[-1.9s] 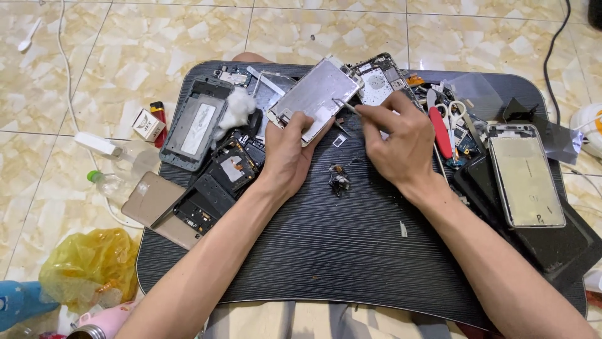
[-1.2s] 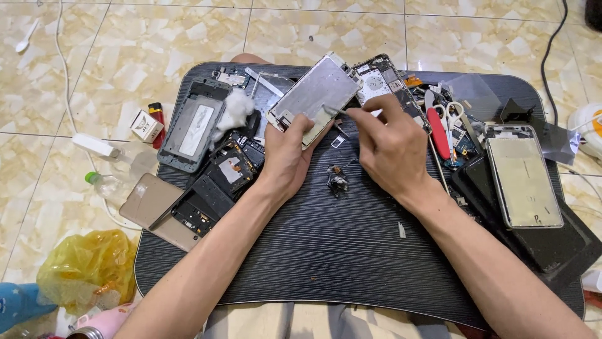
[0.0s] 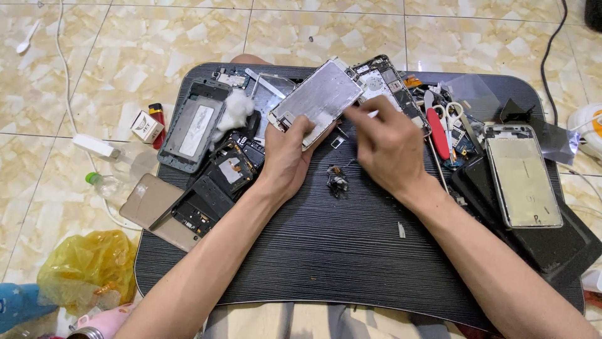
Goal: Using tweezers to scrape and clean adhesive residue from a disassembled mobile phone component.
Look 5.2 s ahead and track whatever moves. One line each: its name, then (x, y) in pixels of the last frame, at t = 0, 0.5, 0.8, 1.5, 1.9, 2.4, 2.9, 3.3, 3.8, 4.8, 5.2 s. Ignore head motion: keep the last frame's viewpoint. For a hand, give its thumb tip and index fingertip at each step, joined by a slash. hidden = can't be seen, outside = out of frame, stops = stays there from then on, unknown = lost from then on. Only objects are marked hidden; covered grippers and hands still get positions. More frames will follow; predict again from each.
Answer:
metal tweezers: (342, 112) (342, 112) (352, 102) (347, 108) (356, 104) (357, 100) (357, 100) (345, 102) (338, 105) (339, 105) (354, 95)
right hand: (361, 115)/(342, 115) (365, 114)/(349, 113) (372, 108)/(357, 107) (365, 113)/(349, 111) (369, 110)/(353, 105) (377, 108)/(361, 104) (375, 109)/(359, 102) (369, 110)/(348, 103) (366, 115)/(343, 106) (364, 118)/(345, 108) (373, 106)/(353, 97)

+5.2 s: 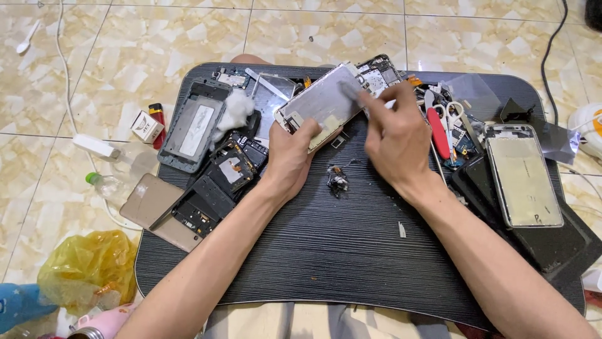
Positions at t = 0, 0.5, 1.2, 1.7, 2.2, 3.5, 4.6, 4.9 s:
metal tweezers: (356, 94) (359, 95) (364, 93) (360, 98) (345, 109) (358, 99) (340, 108) (335, 112)
right hand: (374, 106)/(354, 97) (380, 110)/(364, 100) (386, 109)/(370, 97) (380, 115)/(365, 103) (368, 121)/(351, 111) (379, 116)/(364, 106) (366, 116)/(348, 107) (361, 122)/(340, 115)

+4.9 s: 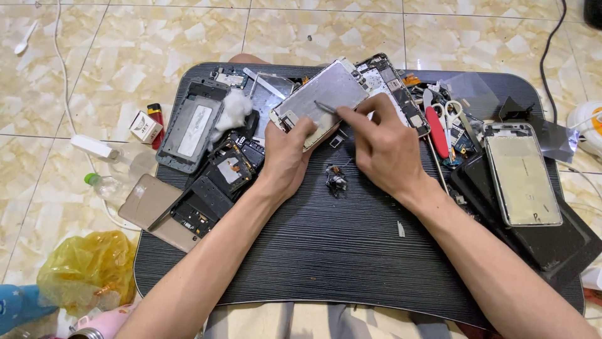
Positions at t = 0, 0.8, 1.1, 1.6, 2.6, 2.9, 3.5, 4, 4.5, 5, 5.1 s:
metal tweezers: (332, 110) (329, 111) (341, 104) (326, 120) (346, 104) (329, 118) (335, 124) (336, 126) (326, 128) (343, 123) (352, 112)
small cotton wad: hidden hidden hidden hidden hidden hidden (308, 120) (309, 119) (307, 118) (323, 114) (335, 104)
left hand: (313, 131)/(307, 114) (317, 132)/(311, 112) (316, 130)/(309, 112) (312, 131)/(304, 115) (316, 128)/(308, 111) (314, 129)/(306, 112) (306, 108)/(300, 99) (308, 101)/(303, 91) (304, 101)/(304, 95) (277, 92)/(294, 100) (278, 92)/(296, 101)
right hand: (358, 120)/(337, 113) (354, 119)/(330, 113) (359, 116)/(342, 108) (352, 129)/(331, 124) (365, 117)/(348, 109) (359, 123)/(340, 116) (357, 123)/(338, 122) (344, 128)/(335, 120) (338, 132)/(327, 127) (353, 124)/(343, 125) (363, 113)/(356, 114)

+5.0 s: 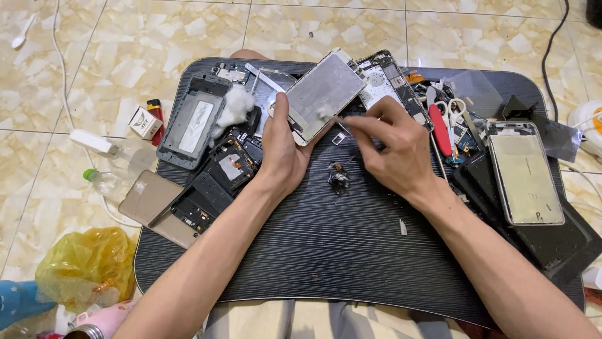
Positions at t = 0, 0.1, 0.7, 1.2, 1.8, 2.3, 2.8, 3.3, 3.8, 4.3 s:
metal tweezers: (343, 121) (353, 110) (343, 118) (336, 123) (322, 123) (318, 117) (326, 111) (308, 114) (334, 97) (348, 84)
small cotton wad: (324, 112) (335, 102) (325, 110) (309, 119) (300, 112) (297, 108) (306, 105) (287, 106) (316, 89) (333, 74)
left hand: (278, 90)/(294, 98) (278, 90)/(297, 99) (280, 90)/(300, 98) (305, 106)/(300, 103) (270, 84)/(304, 88) (270, 89)/(312, 92) (266, 92)/(311, 91) (267, 93)/(306, 94) (268, 90)/(313, 87) (269, 91)/(313, 89)
right hand: (353, 122)/(344, 123) (364, 111)/(357, 112) (356, 118)/(345, 119) (347, 126)/(339, 120) (336, 124)/(327, 124) (331, 120)/(322, 121) (339, 115)/(328, 113) (330, 119)/(309, 118) (347, 106)/(331, 101) (366, 92)/(351, 88)

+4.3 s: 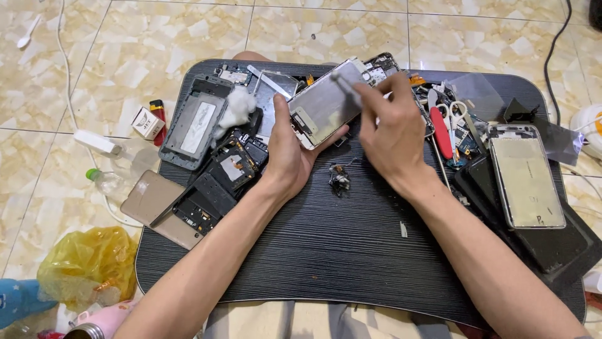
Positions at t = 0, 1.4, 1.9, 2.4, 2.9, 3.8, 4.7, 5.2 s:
phone screen panel with silver metal back: (326, 102) (319, 98) (317, 94) (317, 92) (316, 96) (313, 100) (322, 102) (322, 102)
metal tweezers: (350, 87) (352, 95) (342, 102) (319, 122) (336, 109) (363, 95) (373, 82) (351, 89)
small cotton wad: (335, 76) (335, 90) (324, 97) (300, 116) (319, 101) (347, 87) (359, 70) (335, 81)
left hand: (272, 93)/(316, 91) (271, 93)/(304, 95) (272, 91)/(299, 92) (273, 89)/(288, 94) (275, 95)/(301, 97) (281, 103)/(298, 104) (291, 101)/(307, 103) (293, 101)/(309, 103)
right hand: (368, 94)/(353, 91) (375, 107)/(354, 99) (360, 110)/(343, 102) (344, 130)/(324, 127) (356, 118)/(341, 112) (379, 105)/(369, 101) (388, 94)/(376, 87) (369, 99)/(355, 91)

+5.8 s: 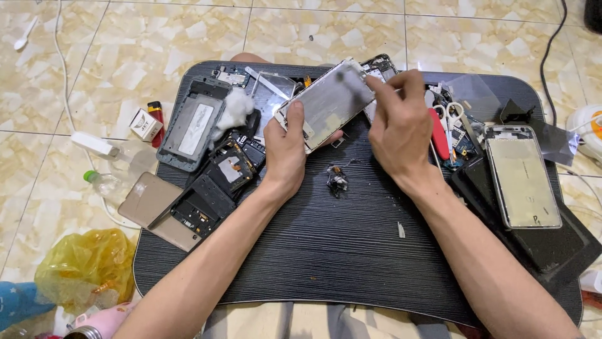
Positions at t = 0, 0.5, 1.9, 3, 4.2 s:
phone screen panel with silver metal back: (325, 105) (314, 103) (323, 107) (321, 106) (304, 100)
metal tweezers: (365, 78) (365, 90) (324, 105) (355, 87) (364, 84)
small cotton wad: (352, 66) (350, 81) (307, 96) (339, 77) (349, 77)
left hand: (295, 104)/(311, 106) (284, 101)/(299, 103) (291, 114)/(304, 119) (290, 103)/(312, 108) (271, 104)/(290, 106)
right hand: (382, 92)/(363, 83) (385, 102)/(371, 96) (351, 114)/(329, 110) (378, 95)/(361, 89) (384, 97)/(368, 90)

